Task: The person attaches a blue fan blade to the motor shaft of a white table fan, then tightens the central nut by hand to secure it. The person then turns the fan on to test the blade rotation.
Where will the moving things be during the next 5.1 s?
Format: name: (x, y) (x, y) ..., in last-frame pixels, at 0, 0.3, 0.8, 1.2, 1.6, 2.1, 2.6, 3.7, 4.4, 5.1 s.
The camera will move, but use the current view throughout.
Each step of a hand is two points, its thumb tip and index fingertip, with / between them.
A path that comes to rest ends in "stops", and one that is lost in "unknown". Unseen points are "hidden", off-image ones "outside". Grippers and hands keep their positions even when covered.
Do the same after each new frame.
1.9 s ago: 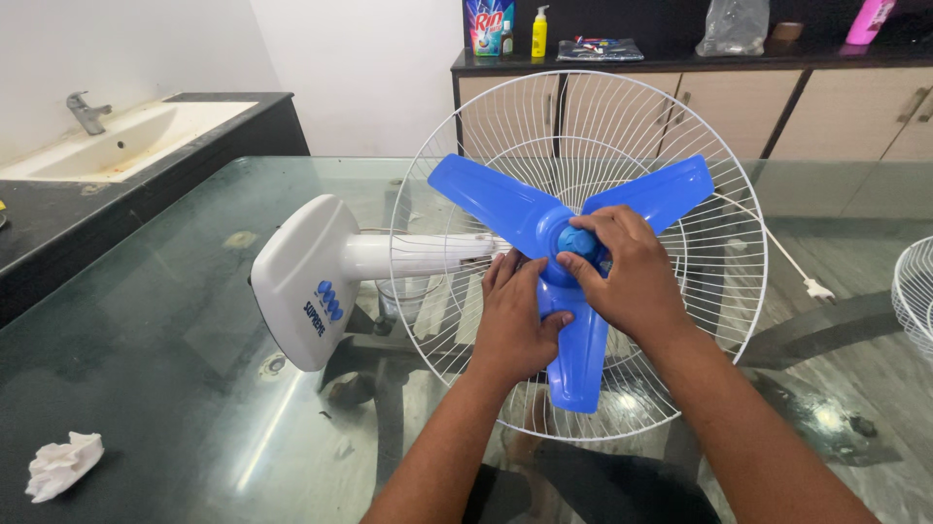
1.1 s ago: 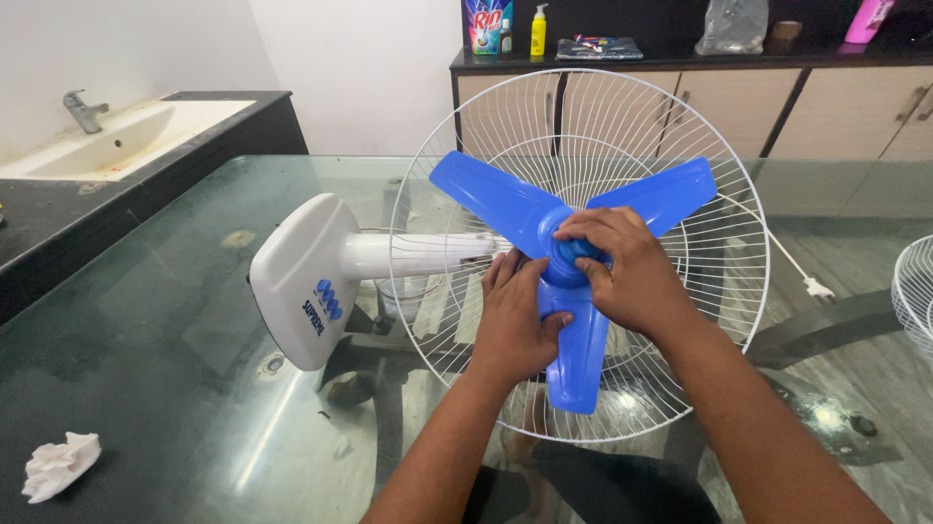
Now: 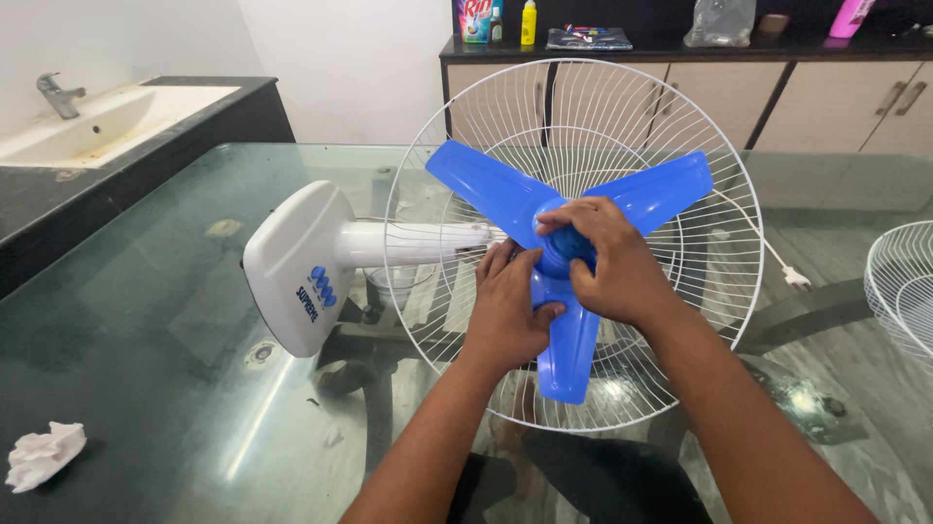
right hand: (572, 263)/(550, 221) (552, 245)/(566, 217) (545, 265)/(544, 242) (556, 245)/(574, 216) (555, 275)/(550, 259) (557, 243)/(573, 215) (561, 262)/(548, 244) (564, 241)/(571, 215) (573, 268)/(550, 251) (561, 241)/(575, 221)

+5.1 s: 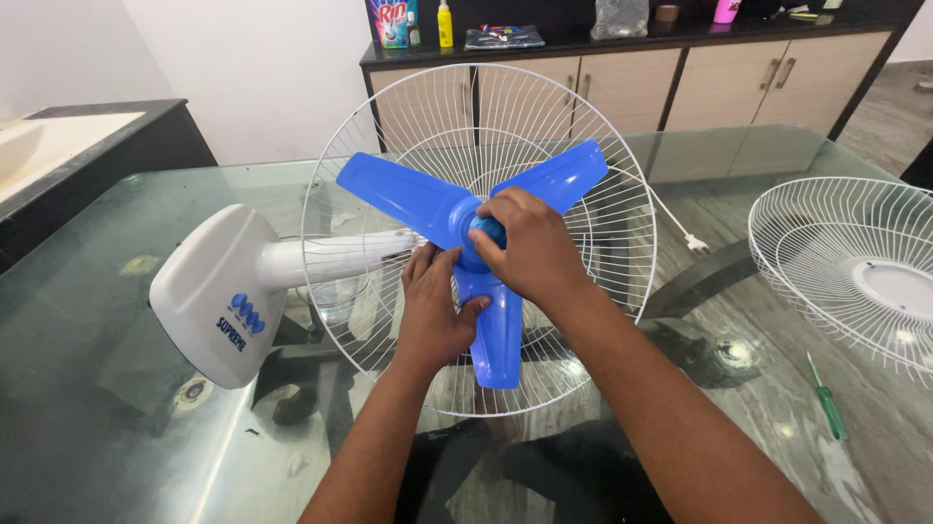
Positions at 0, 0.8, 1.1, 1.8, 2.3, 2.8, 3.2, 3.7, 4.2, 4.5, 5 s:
blue three-blade fan propeller: (483, 234) (485, 231) (489, 233) (490, 236) (489, 251) stops
blue cap nut: (488, 230) (487, 228) (489, 237) (492, 232) (489, 247) stops
left hand: (486, 303)/(458, 251) (488, 299)/(460, 248) (489, 306)/(461, 249) (444, 279)/(443, 245) (469, 279)/(479, 220) (461, 266)/(476, 248) (457, 268)/(472, 234) (455, 262)/(447, 213) (452, 272)/(456, 226) (430, 262)/(435, 231) (446, 265)/(456, 243)
right hand: (472, 237)/(484, 217) (476, 240)/(480, 213) (496, 264)/(463, 241) (476, 237)/(499, 220) (472, 259)/(501, 230) (500, 263)/(531, 221) (473, 279)/(524, 234) (504, 250)/(522, 234) (493, 270)/(525, 239) (499, 257)/(530, 247) (495, 274)/(529, 250)

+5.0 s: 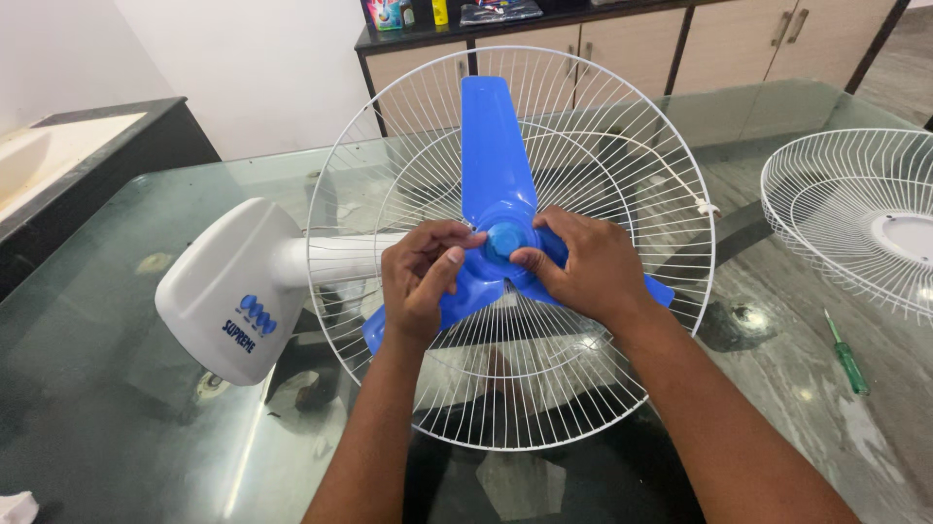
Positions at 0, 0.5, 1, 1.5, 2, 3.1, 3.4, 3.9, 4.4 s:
left hand: (456, 254)/(465, 230) (481, 273)/(472, 195) (481, 267)/(477, 198) (498, 275)/(477, 206) (478, 264)/(462, 213) (236, 241)/(230, 198) (392, 237)/(375, 206) (475, 247)/(475, 203) (478, 253)/(486, 217)
right hand: (508, 262)/(542, 234) (494, 266)/(540, 232) (492, 271)/(545, 237) (504, 256)/(549, 219) (494, 258)/(512, 227) (536, 422)/(487, 379) (543, 276)/(546, 239) (540, 259)/(541, 226) (519, 289)/(515, 229)

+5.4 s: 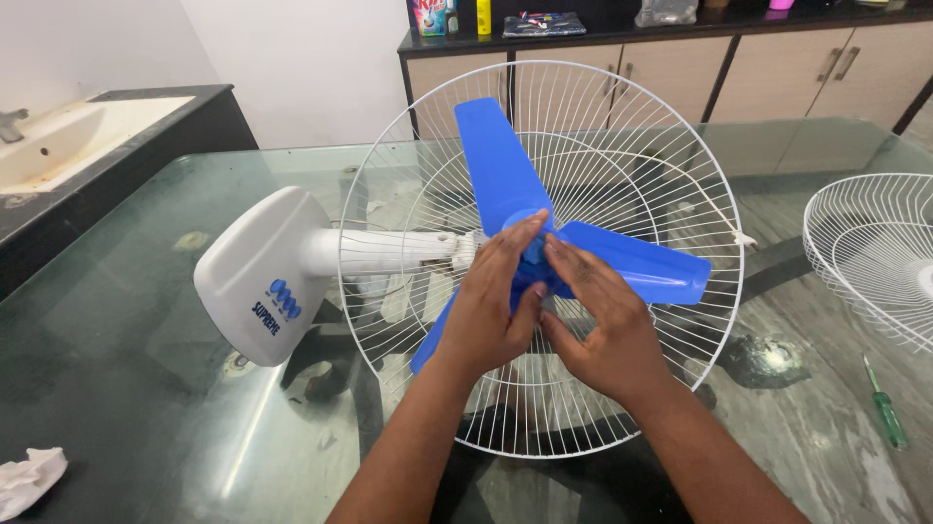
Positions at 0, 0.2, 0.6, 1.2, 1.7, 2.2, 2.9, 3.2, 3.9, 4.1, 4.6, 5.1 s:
left hand: (534, 288)/(538, 224) (531, 271)/(537, 228) (543, 271)/(516, 234) (546, 275)/(525, 232) (540, 294)/(536, 221) (536, 284)/(521, 213) (543, 275)/(535, 242) (541, 273)/(541, 238) (536, 273)/(540, 232) (542, 269)/(513, 236) (518, 277)/(542, 234) (530, 269)/(518, 235)
right hand: (539, 315)/(547, 245) (542, 310)/(546, 245) (544, 309)/(546, 251) (567, 298)/(570, 244) (569, 293)/(573, 248) (580, 286)/(583, 248) (564, 298)/(577, 255) (540, 327)/(549, 253) (539, 324)/(554, 250) (536, 326)/(551, 250) (539, 326)/(554, 247) (538, 322)/(568, 240)

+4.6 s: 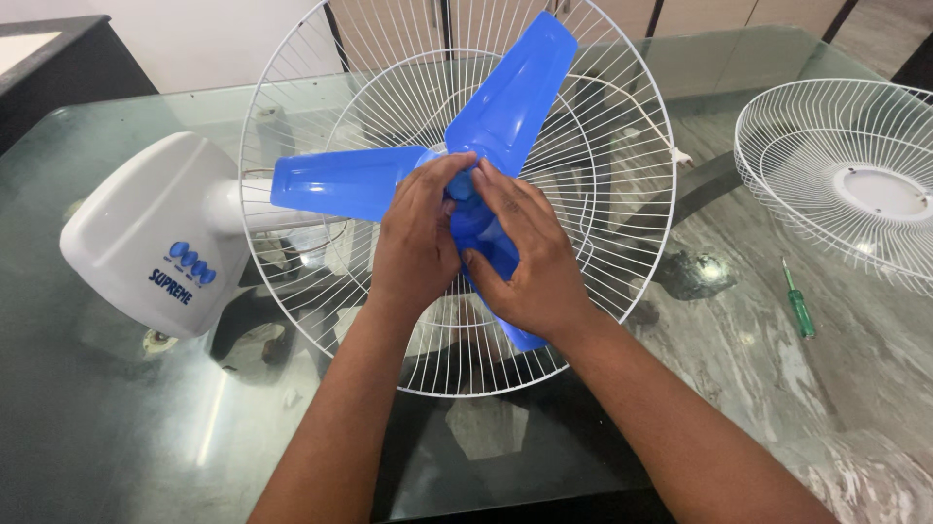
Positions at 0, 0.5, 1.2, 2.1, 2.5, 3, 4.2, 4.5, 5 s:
left hand: (445, 209)/(464, 157) (456, 198)/(438, 159) (469, 201)/(439, 149) (478, 210)/(427, 146) (463, 213)/(451, 153) (452, 210)/(461, 156) (443, 204)/(457, 146) (448, 211)/(456, 152) (460, 215)/(457, 149)
right hand: (470, 259)/(479, 171) (469, 256)/(492, 162) (468, 259)/(486, 165) (469, 258)/(482, 164) (473, 254)/(485, 164) (475, 255)/(488, 161) stops

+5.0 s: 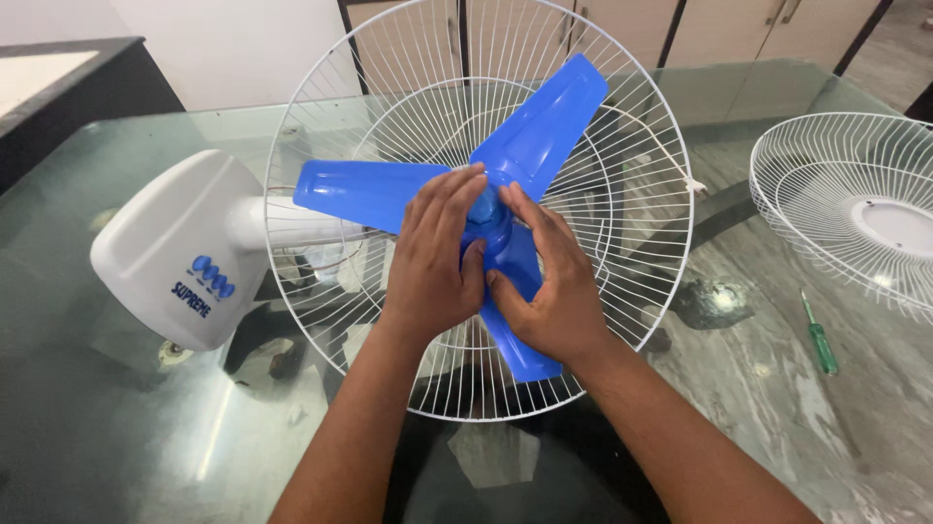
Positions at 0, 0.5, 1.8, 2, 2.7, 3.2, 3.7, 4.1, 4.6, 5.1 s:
left hand: (477, 239)/(477, 175) (493, 227)/(452, 170) (473, 241)/(482, 175) (476, 235)/(476, 173) (493, 233)/(451, 163) (474, 232)/(478, 174) (480, 226)/(458, 166) (471, 231)/(471, 175) (483, 232)/(463, 169) (482, 229)/(452, 167)
right hand: (493, 277)/(510, 186) (489, 275)/(510, 183) (497, 274)/(510, 204) (498, 270)/(512, 202) (492, 278)/(504, 205) (498, 277)/(503, 201) (496, 278)/(503, 199) (497, 276)/(504, 196) (501, 268)/(513, 192) (500, 270)/(508, 199)

